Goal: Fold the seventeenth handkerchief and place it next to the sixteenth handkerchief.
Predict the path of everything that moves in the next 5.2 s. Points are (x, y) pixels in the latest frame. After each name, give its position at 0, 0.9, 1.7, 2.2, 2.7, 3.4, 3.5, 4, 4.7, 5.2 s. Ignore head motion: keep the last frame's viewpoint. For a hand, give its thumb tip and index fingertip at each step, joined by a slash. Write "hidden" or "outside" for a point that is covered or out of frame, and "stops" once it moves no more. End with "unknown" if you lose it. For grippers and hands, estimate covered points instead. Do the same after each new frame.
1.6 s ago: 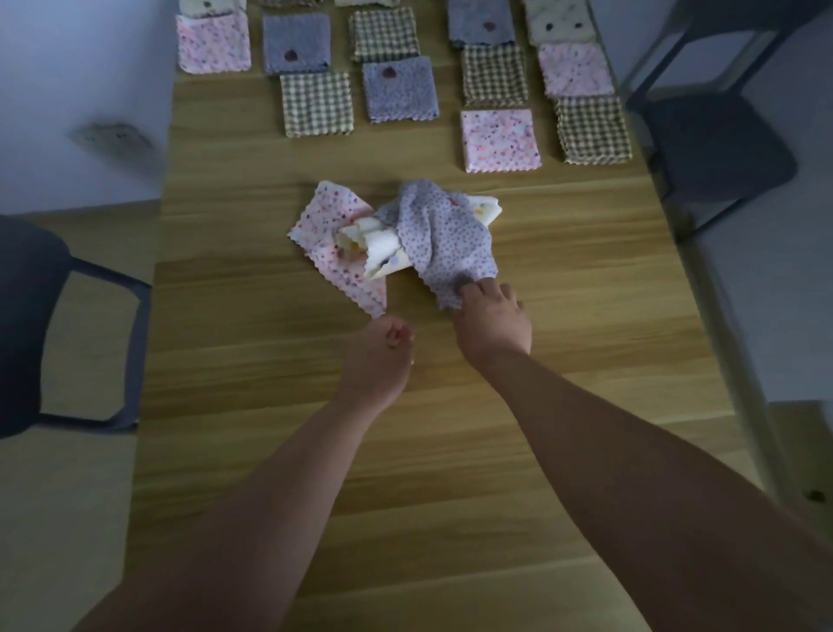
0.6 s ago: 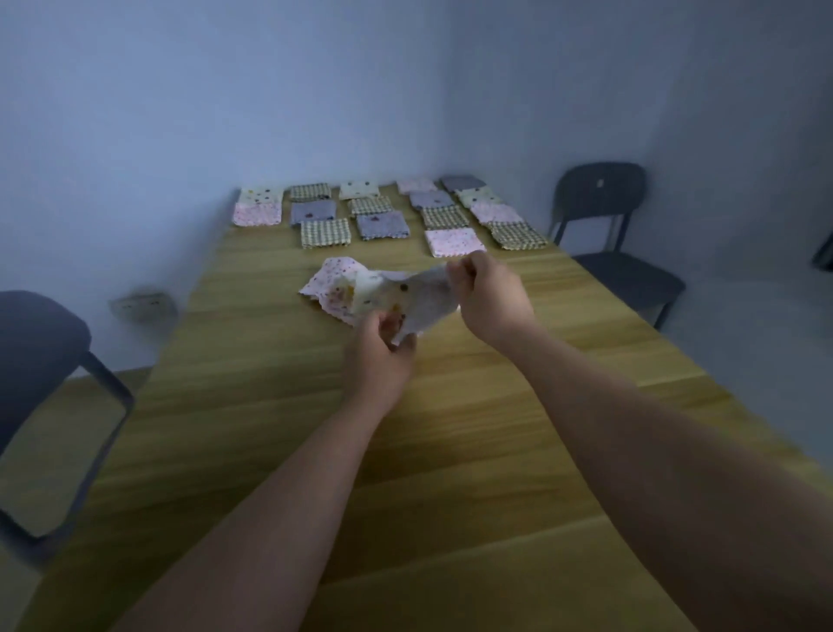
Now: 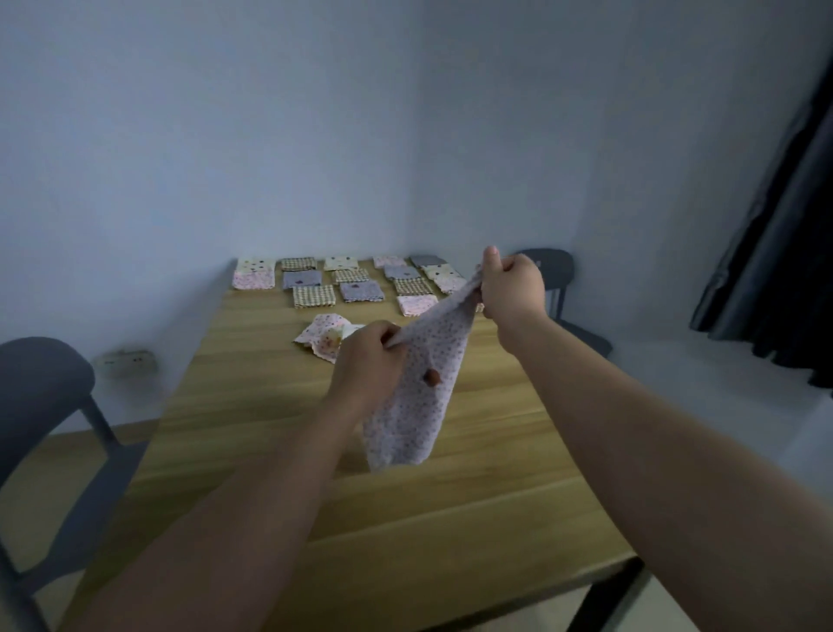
purple floral handkerchief: (423, 375) (424, 339) (411, 429) (414, 432) (403, 434) (402, 433) (402, 432) (403, 432) (402, 415) (404, 414)
left hand: (400, 338)/(407, 347) (359, 327)/(371, 309) (370, 448)/(365, 459) (367, 451)/(365, 419) (350, 409)/(353, 414) (350, 408)/(347, 403) (351, 408)/(348, 406) (354, 415)/(354, 385) (378, 380)/(379, 356) (406, 369)/(407, 341)
right hand: (492, 244)/(486, 277) (506, 337)/(482, 297) (472, 428)/(475, 432) (467, 405)/(465, 409) (456, 409)/(458, 408) (455, 410)/(459, 405) (455, 410)/(459, 407) (457, 414)/(457, 407) (454, 417)/(455, 369) (409, 390)/(407, 373)

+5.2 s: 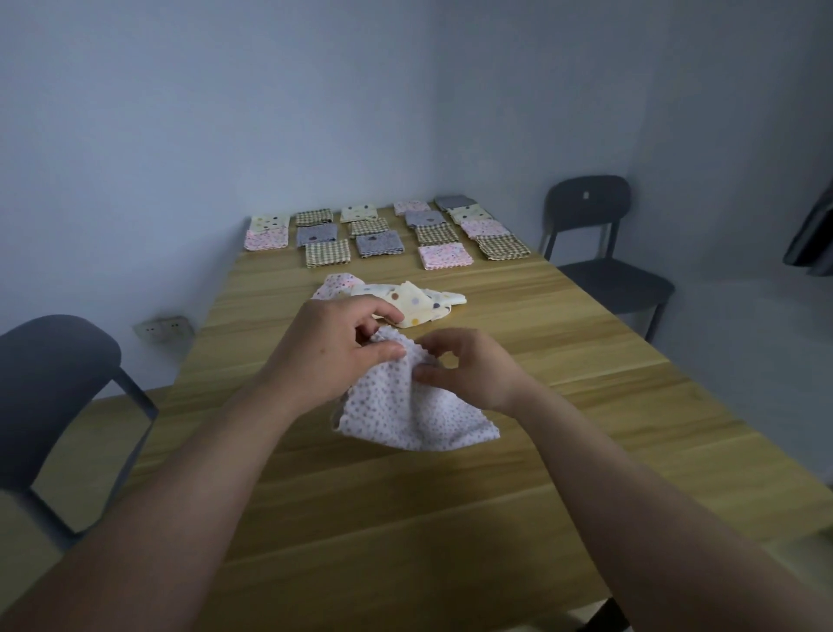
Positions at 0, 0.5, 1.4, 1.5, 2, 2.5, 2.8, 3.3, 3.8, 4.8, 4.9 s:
purple floral handkerchief: (406, 401) (403, 378) (424, 361) (421, 361) (412, 369) (417, 406) (420, 414) (426, 413) (424, 412) (432, 413) (433, 411)
left hand: (404, 350)/(404, 314) (363, 327)/(360, 318) (340, 332)/(344, 325) (340, 336)/(344, 335) (346, 353)/(344, 353) (359, 436)/(363, 432) (384, 430)/(381, 419) (414, 404)/(407, 372) (389, 393)/(371, 368) (456, 430)/(420, 375) (460, 435)/(418, 377)
right hand: (414, 370)/(412, 348) (456, 377)/(472, 381) (489, 313)/(493, 345) (487, 320)/(488, 346) (474, 333)/(480, 343) (489, 422)/(490, 420) (475, 408)/(483, 407) (437, 399)/(441, 372) (466, 385)/(475, 365) (482, 380)/(498, 398) (480, 377)/(491, 395)

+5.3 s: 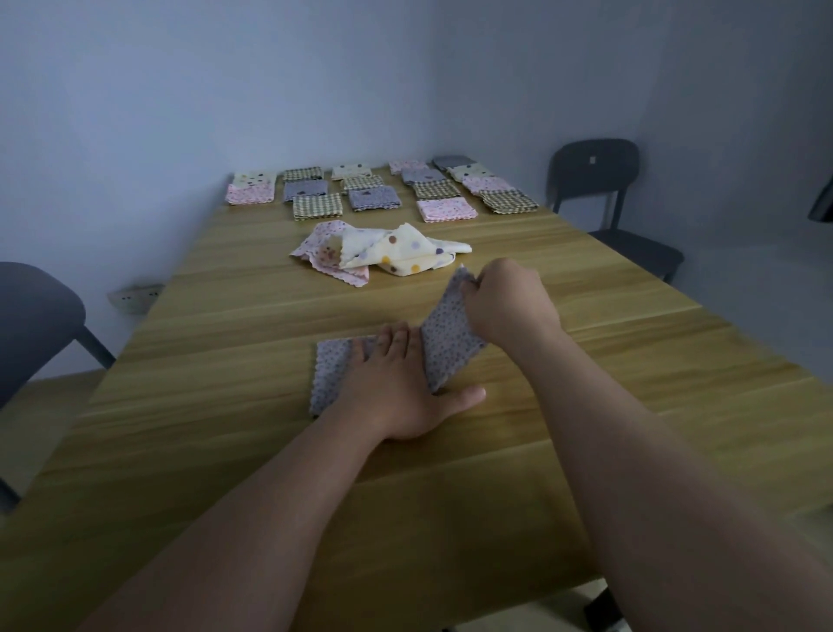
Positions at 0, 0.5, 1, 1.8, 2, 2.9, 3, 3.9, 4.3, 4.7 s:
purple floral handkerchief: (435, 352) (427, 352) (447, 355) (381, 376) (380, 378) (418, 358) (417, 359) (401, 358) (358, 283) (82, 64)
left hand: (481, 388)/(416, 322) (473, 385)/(412, 308) (351, 331)/(376, 321) (354, 338)/(363, 321) (347, 326)/(362, 316) (401, 353)/(398, 314) (390, 337)/(388, 308) (365, 332)/(364, 322) (331, 266)/(326, 227) (90, 38)/(88, 7)
right hand: (468, 275)/(482, 298) (444, 268)/(453, 282) (519, 261)/(524, 276) (388, 335)/(389, 341) (366, 319)/(386, 343) (445, 342)/(430, 313) (450, 331)/(438, 320) (445, 324)/(447, 316) (395, 293)/(418, 260) (146, 140)/(154, 140)

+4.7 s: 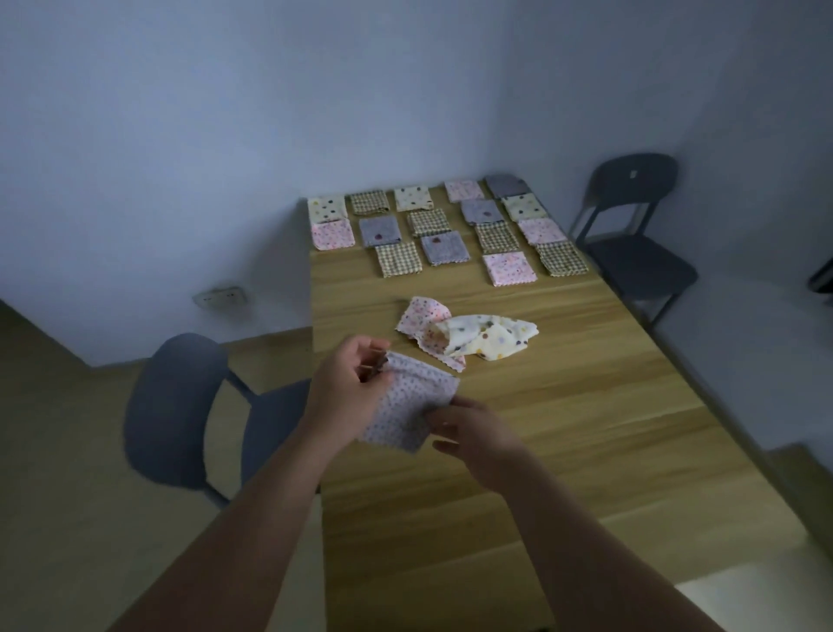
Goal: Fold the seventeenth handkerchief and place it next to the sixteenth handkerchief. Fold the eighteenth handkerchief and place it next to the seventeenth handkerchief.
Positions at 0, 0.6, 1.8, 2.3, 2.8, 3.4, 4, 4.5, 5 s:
purple floral handkerchief: (406, 401) (362, 366) (303, 345) (337, 281) (344, 267) stops
pink dotted handkerchief: (423, 324) (423, 324) (423, 324) (423, 324) (423, 324) (424, 331) (412, 375) (415, 443) (379, 547)
left hand: (396, 369)/(390, 346) (338, 339)/(340, 328) (273, 326)/(265, 321) (318, 269)/(328, 261) (321, 266)/(331, 257) (361, 318)/(378, 321) (393, 367)/(396, 355) (409, 424)/(409, 425) (336, 528)/(335, 523)
right hand: (425, 421)/(420, 409) (389, 351)/(385, 356) (322, 339)/(334, 339) (351, 279)/(346, 275) (353, 272)/(359, 269) (392, 349)/(407, 337) (418, 364)/(421, 367) (408, 441)/(417, 451) (417, 537)/(414, 554)

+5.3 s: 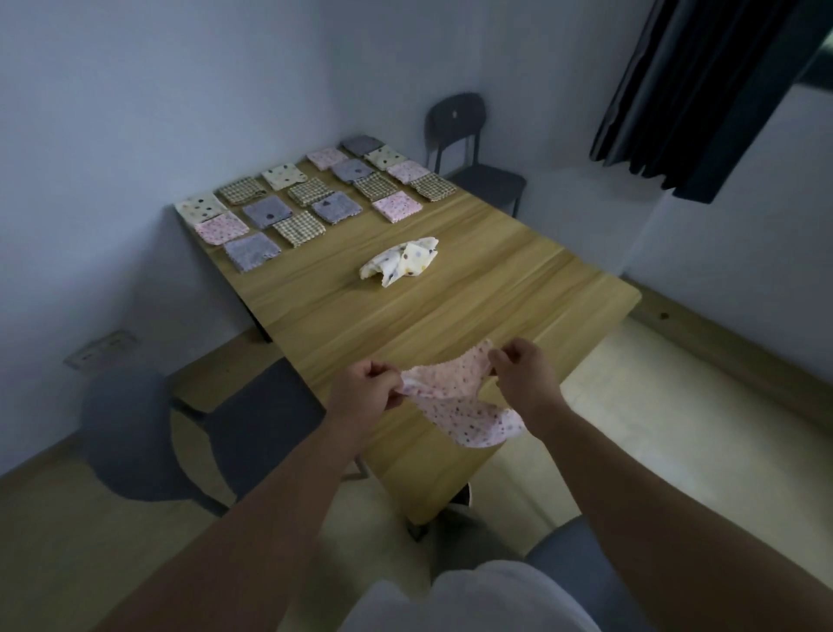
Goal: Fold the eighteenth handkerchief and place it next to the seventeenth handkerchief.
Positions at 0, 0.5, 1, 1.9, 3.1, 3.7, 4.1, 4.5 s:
pink dotted handkerchief: (458, 397) (469, 337) (455, 310) (466, 364) (447, 369) (451, 362) (454, 363) (460, 359)
left hand: (396, 384)/(400, 382) (425, 335)/(434, 329) (456, 337)/(446, 312) (451, 400)/(444, 399) (419, 385)/(407, 375) (425, 376)/(418, 363) (424, 371)/(416, 369) (427, 371)/(428, 367)
right hand: (494, 352)/(497, 367) (498, 292)/(499, 303) (477, 353)/(460, 331) (505, 376)/(494, 373) (476, 325)/(466, 319) (483, 323)/(474, 307) (492, 320)/(486, 317) (502, 319)/(500, 319)

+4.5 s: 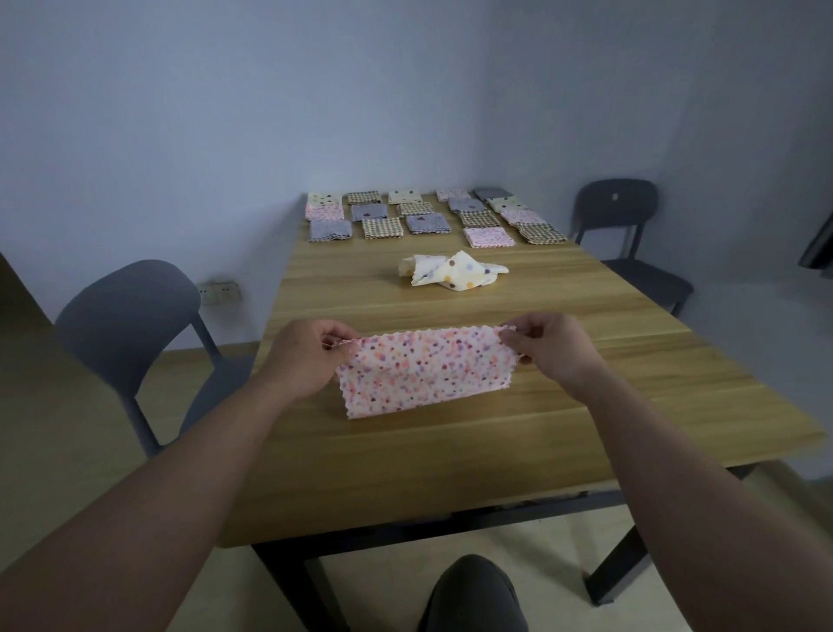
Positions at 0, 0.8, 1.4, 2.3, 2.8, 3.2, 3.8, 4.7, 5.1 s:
pink dotted handkerchief: (426, 369) (440, 369) (438, 394) (445, 392) (449, 393) (471, 401) (477, 398) (394, 420) (403, 411)
left hand: (355, 343)/(359, 339) (374, 375)/(384, 378) (422, 382)/(425, 359) (458, 395)/(432, 353) (473, 405)/(436, 362) (506, 412)/(459, 368) (479, 376)/(443, 350) (362, 394)/(374, 372) (375, 377)/(380, 356)
right hand: (502, 333)/(500, 333) (507, 366)/(503, 367) (459, 376)/(449, 354) (490, 370)/(495, 359) (482, 362)/(497, 369) (523, 361)/(536, 388) (523, 353)/(535, 375) (392, 417)/(383, 387) (417, 364)/(414, 370)

